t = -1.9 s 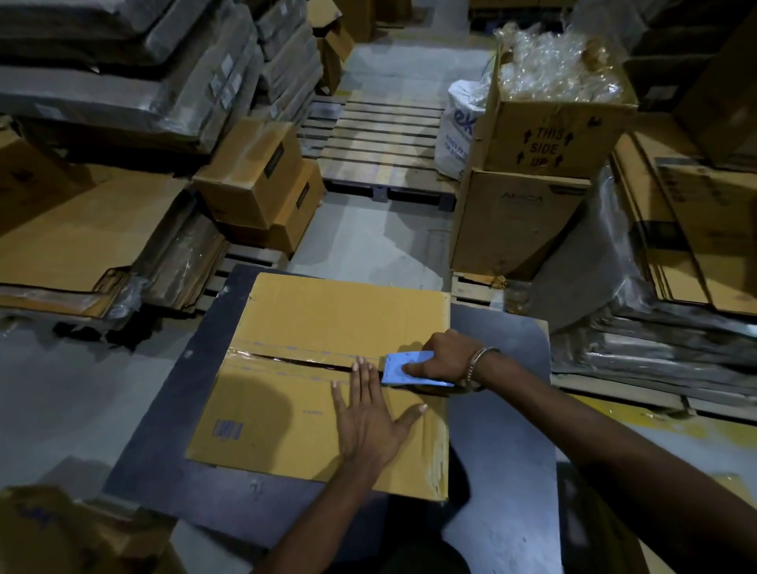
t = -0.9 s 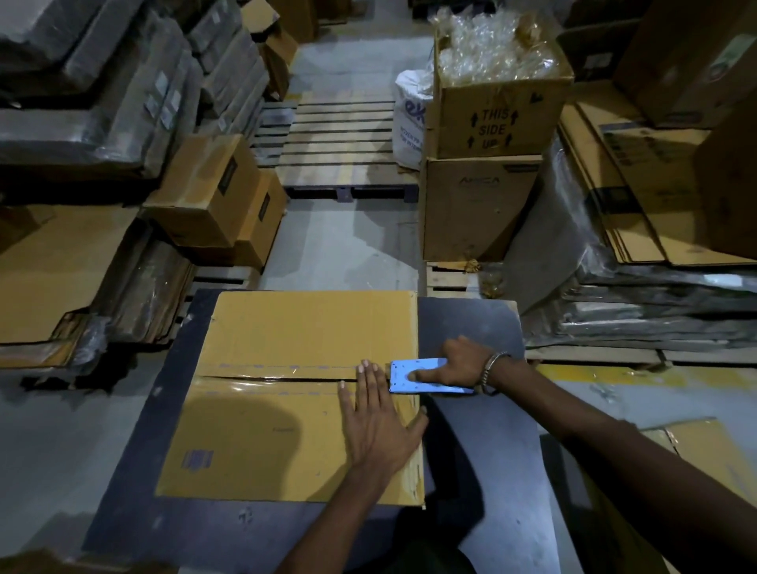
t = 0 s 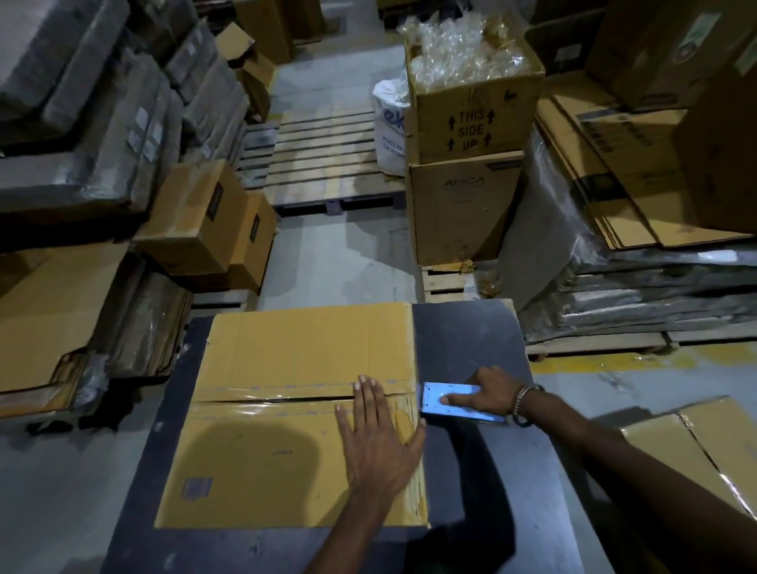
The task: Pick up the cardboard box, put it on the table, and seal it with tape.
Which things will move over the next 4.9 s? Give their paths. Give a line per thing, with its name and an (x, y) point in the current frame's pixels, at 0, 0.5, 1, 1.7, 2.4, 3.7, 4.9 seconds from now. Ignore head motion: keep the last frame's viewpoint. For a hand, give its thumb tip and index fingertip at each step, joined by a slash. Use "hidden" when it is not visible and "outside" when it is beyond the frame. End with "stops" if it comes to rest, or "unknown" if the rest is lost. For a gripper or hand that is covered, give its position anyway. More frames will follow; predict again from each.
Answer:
flat brown cardboard box: (302, 405) (302, 405) (302, 405) (302, 405) (302, 405) (280, 469) (280, 470)
blue tape dispenser: (459, 402) (463, 417) (504, 426) (504, 442) (504, 442) (504, 442) (430, 411)
left hand: (419, 421)/(370, 385) (420, 420)/(372, 384) (423, 421)/(376, 385) (415, 457)/(399, 401) (317, 441)/(306, 400) (396, 401)/(396, 372) (402, 374)/(412, 368)
right hand: (442, 397)/(478, 409) (445, 399)/(471, 416) (494, 437)/(510, 451) (401, 387)/(417, 376) (385, 390)/(420, 374) (369, 442)/(386, 408) (432, 437)/(449, 438)

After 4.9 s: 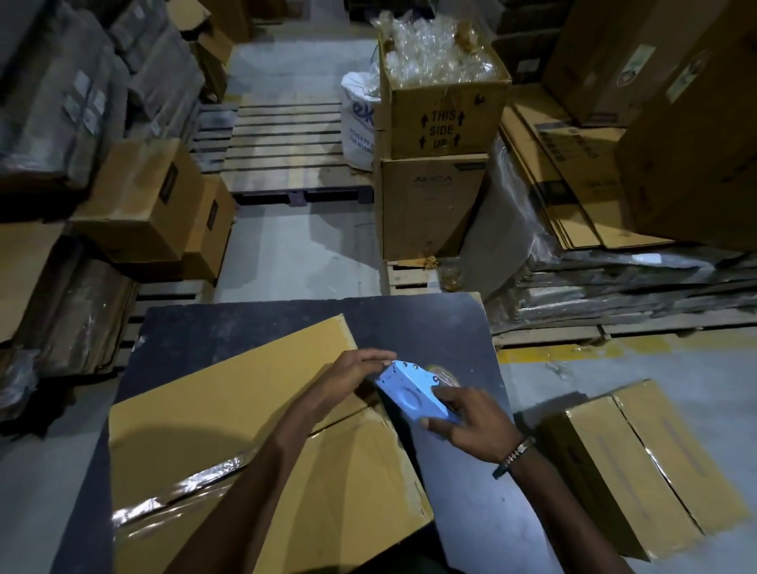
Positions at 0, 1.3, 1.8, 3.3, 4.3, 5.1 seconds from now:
blue tape dispenser: (416, 394) (362, 351) (361, 347) (401, 453) (428, 503) outside
left hand: (388, 359)/(397, 354) (337, 314)/(337, 314) (347, 302)/(342, 317) (371, 333)/(355, 307) (427, 409)/(405, 371) (428, 414)/(412, 380)
right hand: (419, 418)/(435, 418) (352, 345)/(359, 353) (349, 339)/(360, 353) (393, 432)/(414, 473) (423, 482)/(442, 525) outside

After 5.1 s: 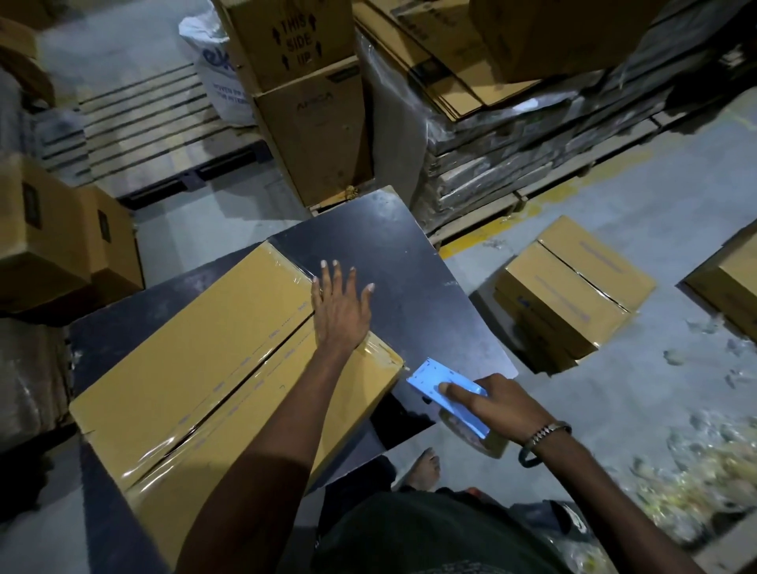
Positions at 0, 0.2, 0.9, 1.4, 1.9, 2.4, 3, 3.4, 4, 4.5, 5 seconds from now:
blue tape dispenser: (452, 400) (457, 404) (433, 404) (463, 373) (471, 342) (460, 356) stops
left hand: (369, 285)/(348, 269) (368, 286)/(349, 270) (368, 284)/(350, 273) (374, 285)/(352, 271) (412, 366)/(363, 312) (385, 362)/(340, 318) (350, 354)/(317, 331) (286, 347)/(258, 331) (274, 348)/(258, 333) (271, 339)/(250, 322) (267, 335)/(234, 313)
right hand: (444, 384)/(459, 405) (450, 389)/(464, 409) (426, 381)/(435, 396) (454, 359)/(471, 385) (450, 347)/(464, 358) (411, 361)/(402, 371) (380, 320)/(381, 319) (347, 306)/(362, 312) (299, 289)/(323, 302) (270, 258)/(286, 252) (244, 251)/(266, 235)

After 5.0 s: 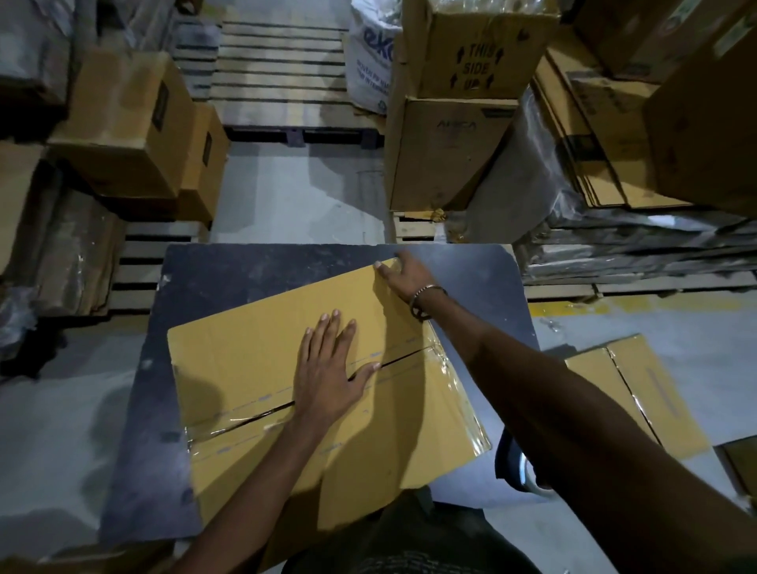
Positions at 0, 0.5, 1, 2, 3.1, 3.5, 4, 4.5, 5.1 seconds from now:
flat brown cardboard box: (322, 396) (322, 396) (357, 352) (368, 343) stops
blue tape dispenser: (526, 471) (526, 471) (526, 471) (552, 444) (273, 406) (229, 375) (233, 353) (214, 354) (242, 408)
left hand: (375, 361)/(347, 322) (375, 359)/(348, 319) (407, 323)/(387, 287) (428, 399)/(415, 367) (254, 354)/(261, 350) (204, 305)/(205, 299) (223, 309)/(212, 322) (213, 305)/(213, 304) (221, 308)/(219, 301)
right hand: (376, 264)/(396, 253) (418, 349)/(437, 331) (442, 301)/(461, 272) (532, 468)/(547, 463) (267, 425)/(278, 411) (209, 380)/(224, 381) (200, 346)/(237, 349) (201, 341)/(218, 357) (229, 400)/(244, 413)

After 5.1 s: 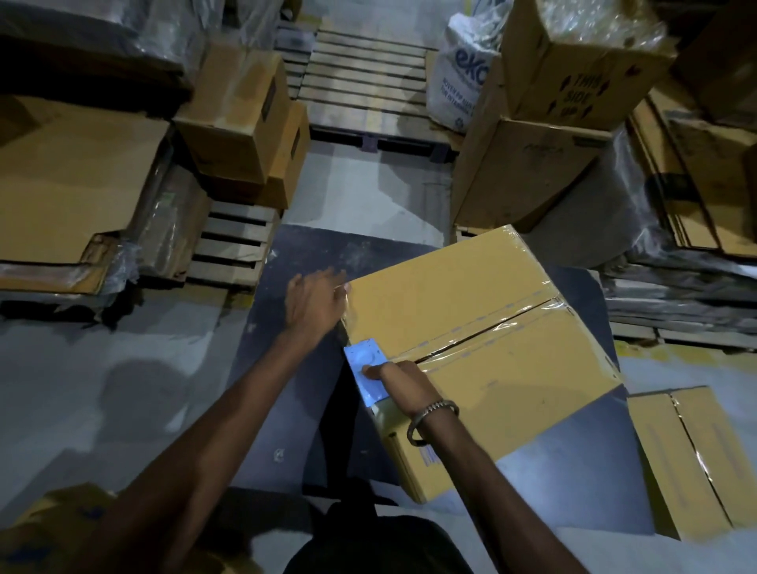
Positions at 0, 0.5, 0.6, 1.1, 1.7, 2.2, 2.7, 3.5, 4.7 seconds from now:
blue tape dispenser: (371, 376) (395, 422) (412, 454) (412, 462) (433, 512) (454, 556) outside (457, 568) (581, 476)
left hand: (348, 285)/(341, 279) (377, 308)/(363, 274) (378, 308)/(364, 274) (413, 357)/(397, 315) (444, 399)/(433, 350) (464, 441)/(450, 381) (462, 435)/(451, 379) (463, 434)/(451, 379) (464, 508)/(408, 429)
right hand: (364, 367)/(372, 381) (392, 410)/(411, 437) (405, 444)/(431, 470) (409, 449)/(432, 480) (428, 503)/(452, 539) (455, 551)/(460, 567) outside (463, 559)/(444, 543) (545, 459)/(555, 456)

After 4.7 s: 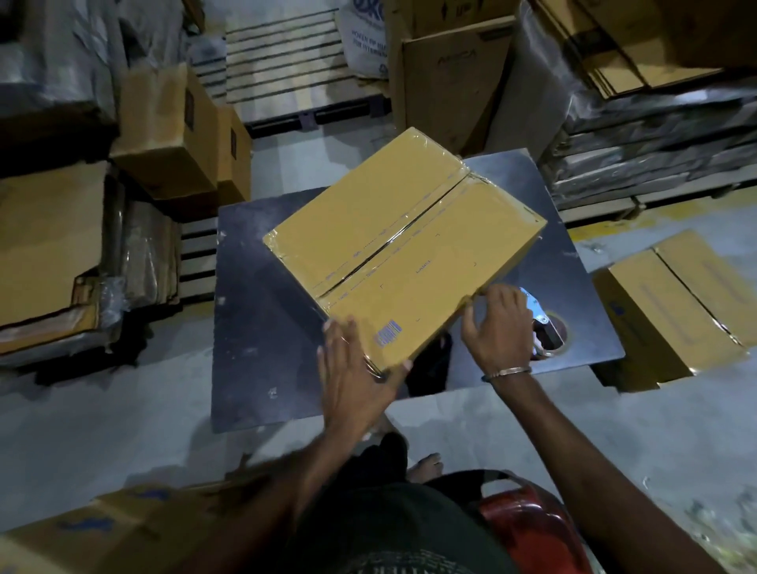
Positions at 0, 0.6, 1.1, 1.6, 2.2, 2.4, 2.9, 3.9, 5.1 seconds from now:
flat brown cardboard box: (402, 233) (402, 233) (402, 233) (402, 233) (402, 233) (402, 233) (402, 233) (397, 240) outside
left hand: (405, 360)/(344, 315) (366, 324)/(379, 336) (323, 299)/(304, 313) (312, 262)/(277, 281) (289, 231)/(252, 240) (293, 230)/(258, 232) (292, 229)/(263, 239) (328, 285)/(316, 310) (746, 152)/(717, 143)
right hand: (475, 304)/(484, 300) (439, 296)/(451, 275) (438, 295)/(451, 275) (411, 279)/(424, 268) (361, 279)/(371, 249) (362, 278)/(370, 248) (362, 279)/(370, 249) (472, 182)/(488, 187) outside

